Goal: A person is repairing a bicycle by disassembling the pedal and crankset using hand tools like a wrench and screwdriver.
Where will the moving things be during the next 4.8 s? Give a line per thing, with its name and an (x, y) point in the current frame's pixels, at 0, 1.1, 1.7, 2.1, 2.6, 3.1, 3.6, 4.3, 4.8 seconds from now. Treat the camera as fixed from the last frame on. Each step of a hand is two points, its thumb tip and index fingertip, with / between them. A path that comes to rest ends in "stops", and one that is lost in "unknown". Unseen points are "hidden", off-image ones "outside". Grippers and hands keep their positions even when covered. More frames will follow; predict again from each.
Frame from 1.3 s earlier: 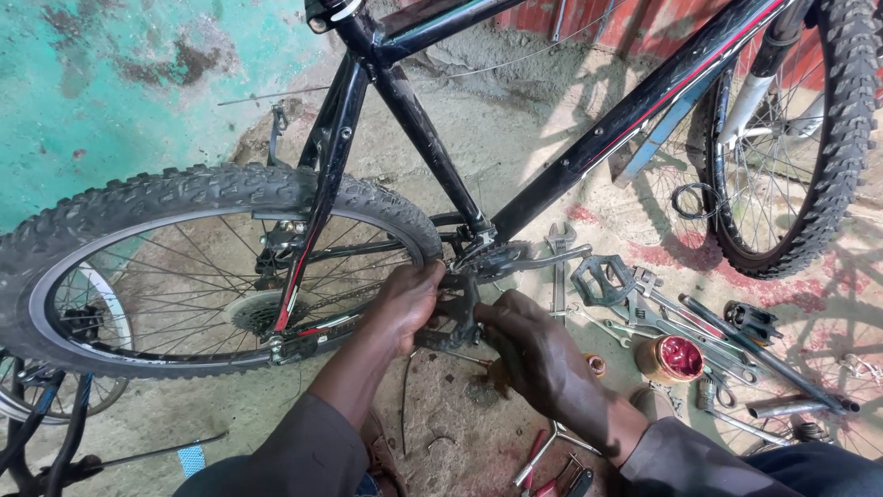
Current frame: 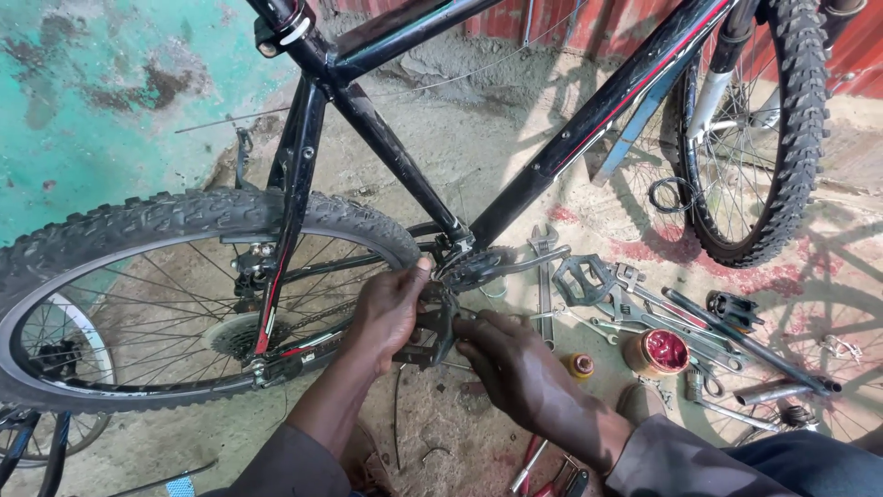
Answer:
black bicycle pedal: (430, 329) (438, 321) (438, 334) (419, 316) (424, 301) (433, 313) (422, 345) (414, 337) (417, 319)
dirty brown rag: hidden (491, 383) (475, 394) (463, 401) (471, 417) (487, 399) (482, 394) hidden hidden
left hand: (431, 258)/(426, 280) (399, 250)/(453, 296) (442, 274)/(438, 325) (410, 246)/(399, 293) (400, 243)/(404, 273) (417, 259)/(421, 272) (372, 229)/(451, 279) (402, 241)/(412, 300) (396, 234)/(400, 287)
right hand: (462, 346)/(451, 336) (485, 347)/(475, 340) (455, 367)/(463, 348) (454, 345)/(436, 328) (464, 332)/(445, 328) (474, 315)/(465, 326) (463, 352)/(458, 348) (445, 363)/(431, 342) (453, 343)/(429, 334)

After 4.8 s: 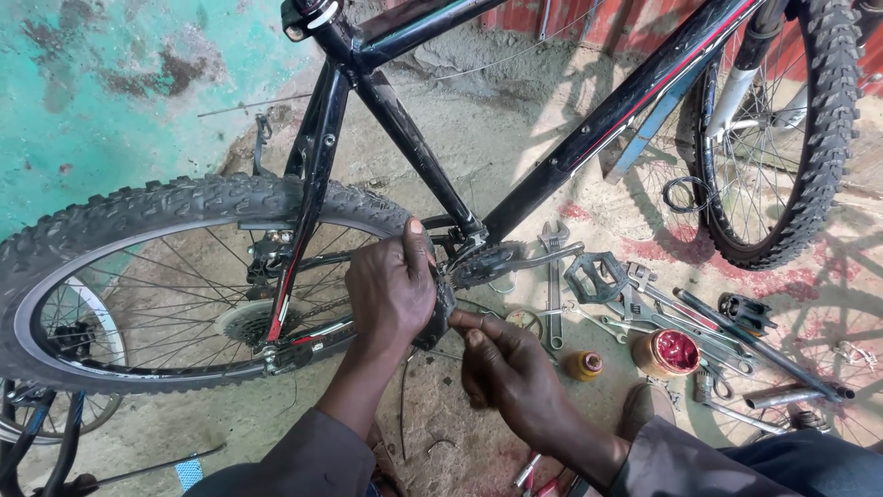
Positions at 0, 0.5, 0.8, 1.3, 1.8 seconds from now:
black bicycle pedal: (436, 309) (445, 315) (459, 311) (450, 349) (448, 350)
dirty brown rag: hidden (486, 408) (480, 406) (497, 392) hidden
left hand: (417, 224)/(419, 276) (437, 230)/(430, 278) (455, 242)/(447, 278) (443, 249)/(465, 293) (467, 275)/(437, 326)
right hand: (472, 335)/(447, 324) (465, 337)/(455, 322) (474, 322)/(480, 342) (491, 347)/(476, 351) (478, 360)/(469, 345)

